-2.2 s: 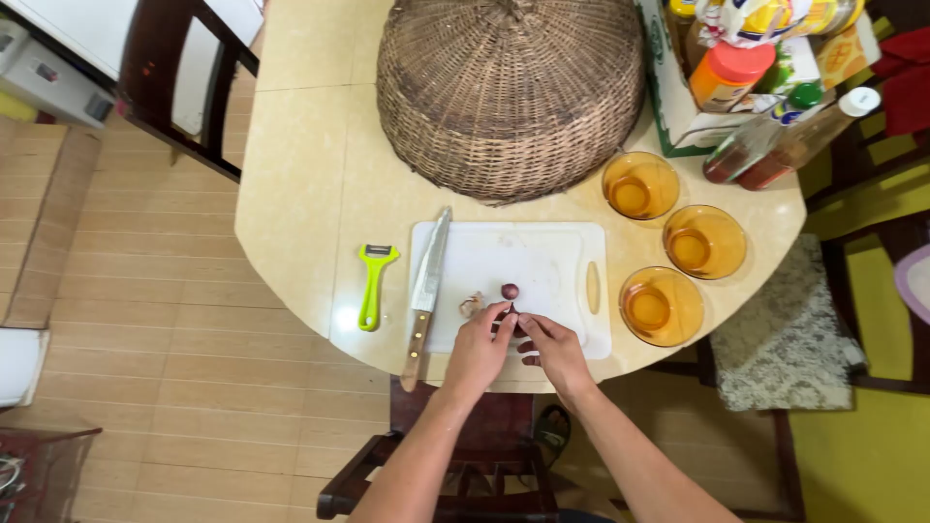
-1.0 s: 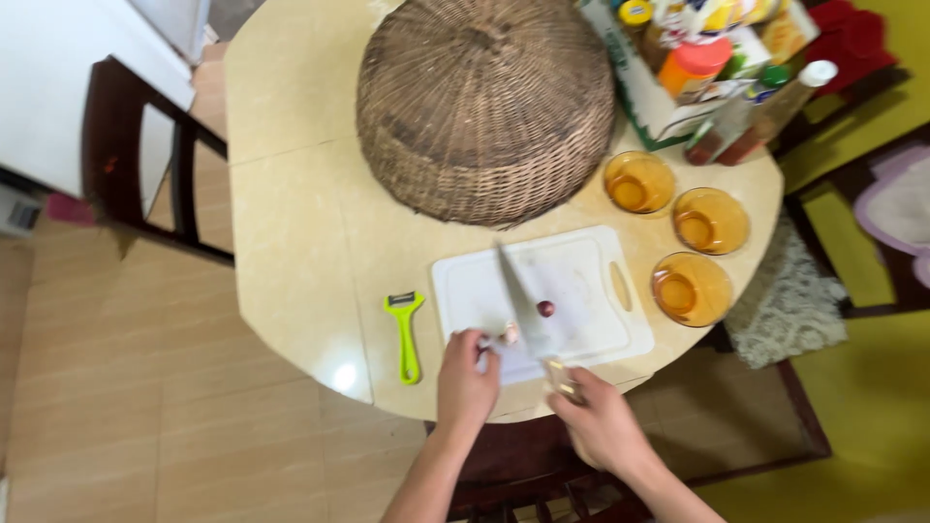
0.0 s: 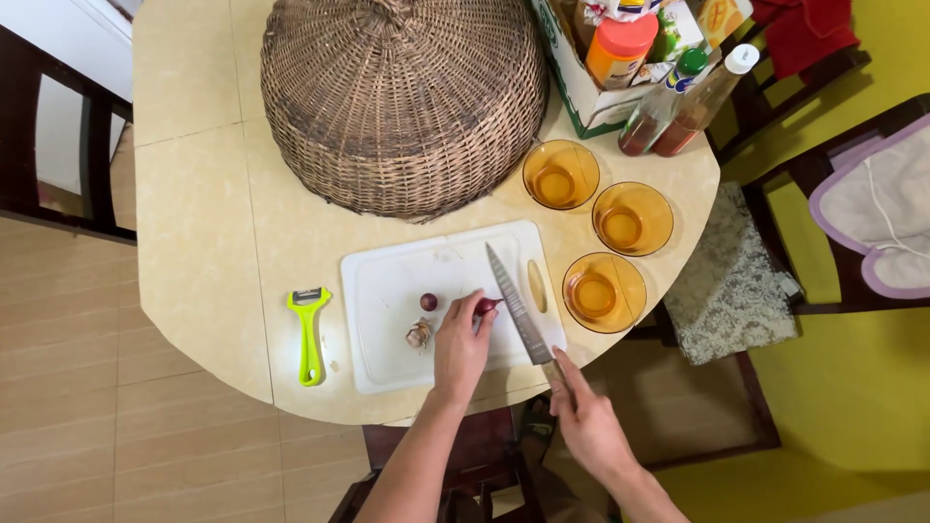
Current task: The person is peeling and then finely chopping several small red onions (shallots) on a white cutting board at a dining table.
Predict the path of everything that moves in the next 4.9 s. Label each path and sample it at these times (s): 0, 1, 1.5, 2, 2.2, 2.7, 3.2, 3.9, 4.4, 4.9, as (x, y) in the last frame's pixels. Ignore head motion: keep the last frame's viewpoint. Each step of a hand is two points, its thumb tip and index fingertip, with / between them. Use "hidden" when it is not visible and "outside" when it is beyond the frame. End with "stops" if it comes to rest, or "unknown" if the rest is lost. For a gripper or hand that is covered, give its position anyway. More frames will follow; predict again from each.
kitchen knife with wooden handle: (530, 331) (519, 343) (517, 340) (517, 338) (505, 326) (527, 364) (541, 363) (521, 351) (504, 324) (560, 373)
right hand: (556, 384)/(558, 351) (548, 400)/(541, 362) (549, 403)/(544, 363) (547, 400)/(541, 362) (535, 384)/(529, 346) (557, 428)/(552, 387) (569, 430)/(567, 388) (556, 414)/(549, 375) (539, 379)/(528, 340) (587, 444)/(585, 405)

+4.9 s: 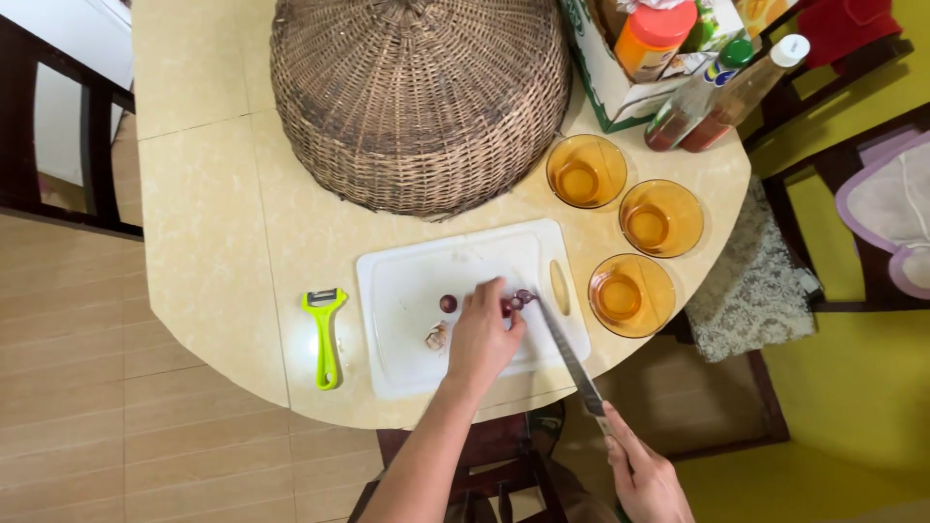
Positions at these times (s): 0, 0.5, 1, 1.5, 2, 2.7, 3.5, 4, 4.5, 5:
kitchen knife with wooden handle: (578, 372) (591, 360) (570, 358) (558, 358) (552, 350) (518, 308) stops
small red shallot: (506, 308) (495, 311) (486, 314) (486, 314) (490, 312) (512, 346) (513, 354) (502, 354) stops
trimmed shallot ends: (522, 298) (423, 295) (329, 292) (359, 269) stops
left hand: (512, 313)/(505, 283) (501, 286)/(515, 278) (333, 292)/(332, 287) (358, 265)/(355, 253) (488, 321)/(491, 308) (496, 355)/(500, 341) (500, 367)/(493, 361) (485, 366)/(482, 347) (493, 371)/(487, 363) (494, 366)/(483, 363)
right hand: (605, 445)/(604, 405) (614, 435)/(619, 400) (596, 422)/(597, 389) (583, 426)/(587, 388) (578, 411)/(581, 373) (528, 362)/(524, 336) (514, 371)/(517, 348) (507, 371)/(506, 351) stops

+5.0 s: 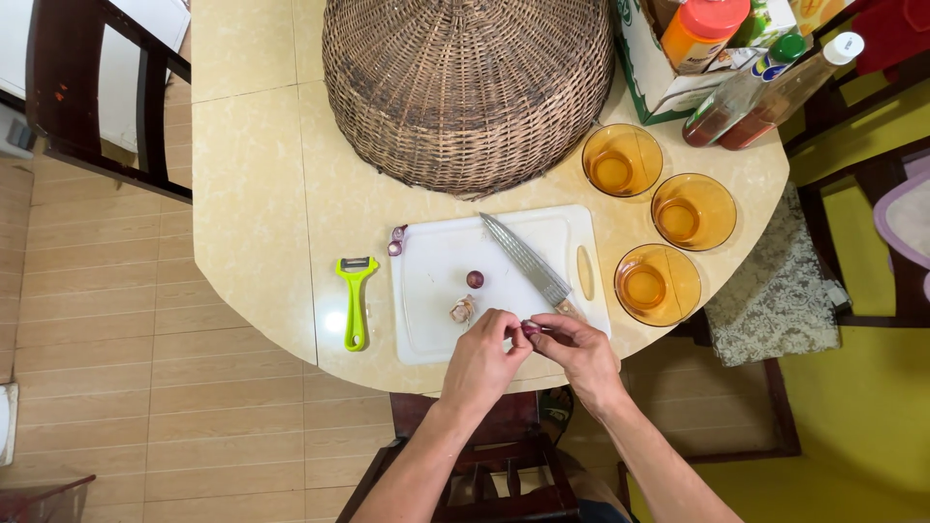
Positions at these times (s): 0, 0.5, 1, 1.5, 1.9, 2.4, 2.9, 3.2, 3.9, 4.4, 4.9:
purple shallot peel: hidden hidden hidden hidden hidden hidden hidden hidden (501, 345) (436, 308) (401, 241)
left hand: (525, 334)/(515, 329) (529, 332)/(524, 320) (523, 340)/(514, 336) (528, 335)/(520, 332) (526, 340)/(518, 337) (509, 337)/(503, 339) (526, 335)/(520, 324) (524, 342)/(519, 342) (512, 347)/(515, 328) (448, 303)/(450, 303) (406, 254)/(408, 244)

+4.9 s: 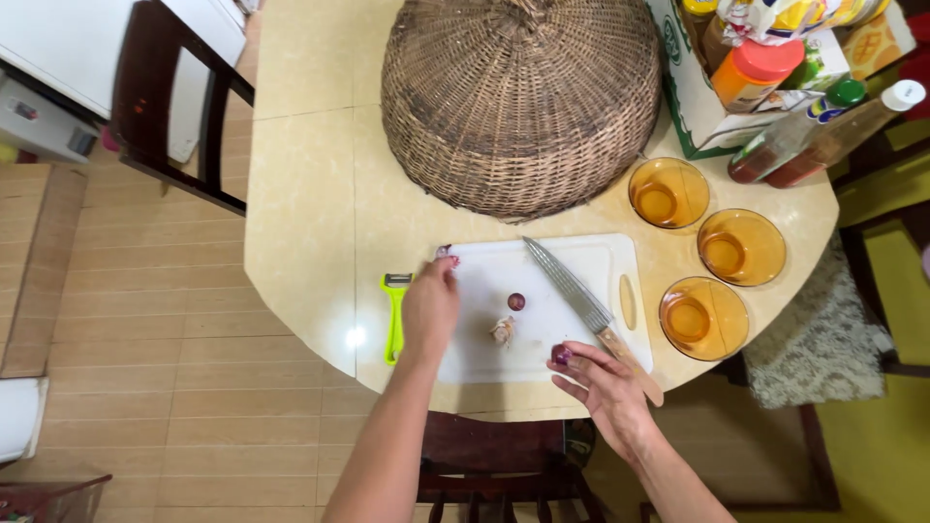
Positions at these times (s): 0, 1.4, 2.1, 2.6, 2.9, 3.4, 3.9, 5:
small red shallot: (561, 354) (578, 357) (580, 364) (582, 369) (577, 366) (577, 360) (571, 355) (553, 319)
left hand: (450, 274)/(452, 264) (571, 358)/(569, 352) (569, 358)/(569, 355) (570, 367)/(564, 368) (562, 354)/(565, 357) (548, 354)/(552, 348) (535, 335)/(539, 335) (509, 332)/(503, 314)
right hand: (580, 360)/(565, 347) (587, 364)/(578, 346) (586, 373)/(580, 351) (587, 374)/(581, 358) (593, 370)/(581, 358) (589, 367)/(576, 350) (584, 349)/(567, 339) (614, 357)/(626, 332)

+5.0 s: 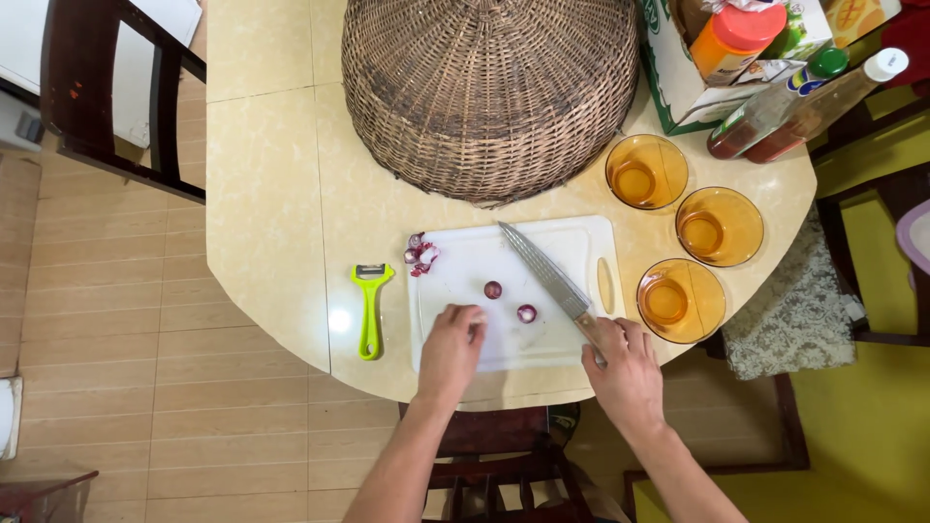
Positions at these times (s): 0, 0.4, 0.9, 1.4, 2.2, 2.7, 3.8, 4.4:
kitchen knife with wooden handle: (567, 296) (568, 298) (577, 324) (566, 332) (553, 301) (613, 335) (609, 330) (602, 333)
small red shallot: (526, 312) (526, 312) (539, 293) (533, 295) (533, 290) (541, 283) (532, 273) (531, 268)
left hand: (481, 327)/(475, 309) (511, 297)/(506, 272) (540, 301)/(540, 289) (532, 299)/(528, 295) (537, 292)/(529, 286) (540, 302)/(550, 275) (529, 260)/(531, 253) (532, 274)/(531, 264)
right hand: (589, 348)/(601, 322) (595, 351)/(606, 334) (610, 392)/(608, 358) (598, 395)/(592, 364) (586, 352)/(579, 326) (638, 403)/(635, 372) (630, 389)/(626, 360) (630, 395)/(623, 367)

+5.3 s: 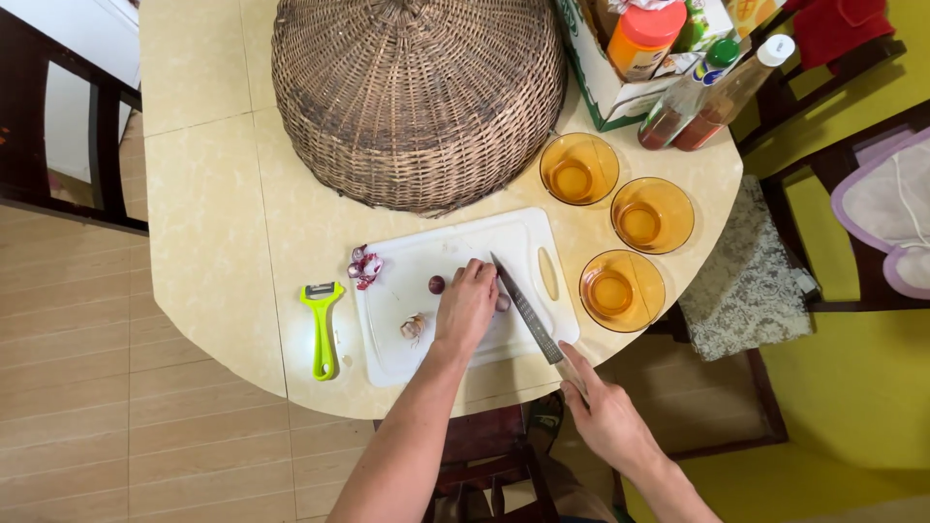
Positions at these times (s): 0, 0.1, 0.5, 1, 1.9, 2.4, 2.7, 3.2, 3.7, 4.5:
kitchen knife with wooden handle: (541, 336) (540, 330) (533, 313) (539, 326) (535, 326) (538, 326) (544, 335) (537, 333) (531, 323) (529, 324)
right hand: (568, 387)/(567, 343) (566, 388)/(563, 342) (566, 365)/(555, 324) (576, 380)/(563, 333) (571, 382)/(559, 339) (574, 385)/(561, 339) (584, 395)/(570, 349) (574, 391)/(562, 345) (570, 382)/(557, 338) (565, 378)/(555, 338)

